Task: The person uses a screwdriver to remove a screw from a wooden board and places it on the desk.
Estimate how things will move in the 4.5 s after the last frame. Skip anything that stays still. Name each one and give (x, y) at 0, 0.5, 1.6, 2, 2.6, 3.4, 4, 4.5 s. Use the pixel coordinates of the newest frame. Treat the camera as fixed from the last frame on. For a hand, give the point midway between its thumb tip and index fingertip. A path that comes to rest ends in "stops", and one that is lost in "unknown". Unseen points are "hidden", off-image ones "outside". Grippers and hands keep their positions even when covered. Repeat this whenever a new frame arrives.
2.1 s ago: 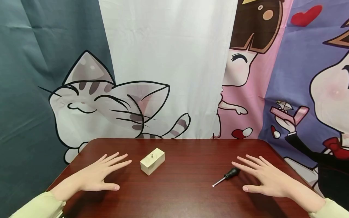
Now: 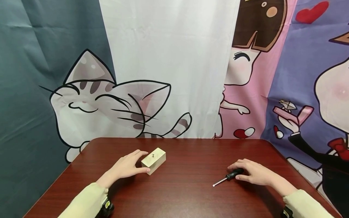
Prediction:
pale wooden block: (154, 161) (154, 161) (158, 163) (161, 164) stops
black-handled screwdriver: (229, 177) (229, 178) (228, 177) (228, 175) (224, 173) (222, 168) (222, 166) (220, 165)
small metal screw: (153, 156) (153, 155) (157, 157) (160, 158) stops
left hand: (148, 163) (149, 163) (150, 164) (154, 164) stops
right hand: (232, 174) (235, 177) (236, 178) (237, 176) (231, 171) (227, 164) (226, 159) (222, 156)

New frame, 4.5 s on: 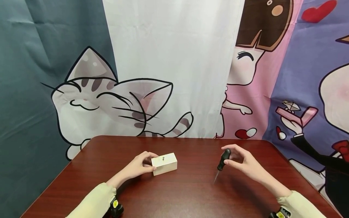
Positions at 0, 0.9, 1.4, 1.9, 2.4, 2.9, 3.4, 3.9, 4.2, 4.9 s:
pale wooden block: (165, 164) (168, 167) (172, 169) (176, 172) (179, 175) (182, 178) (185, 180) (186, 182) (187, 182) (189, 185)
black-handled screwdriver: (221, 165) (217, 161) (210, 158) (202, 154) (196, 151) (194, 151) (195, 155) (197, 158) stops
small metal screw: (164, 159) (167, 161) (171, 164) (175, 167) (178, 169) (181, 172) (184, 175) (186, 176) (186, 176) (188, 179)
left hand: (156, 164) (160, 165) (164, 169) (167, 171) (170, 174) (174, 177) (176, 179) (178, 179) (178, 180) (181, 182)
right hand: (224, 157) (220, 149) (211, 147) (206, 143) (201, 140) (200, 141) (201, 143) (202, 148) stops

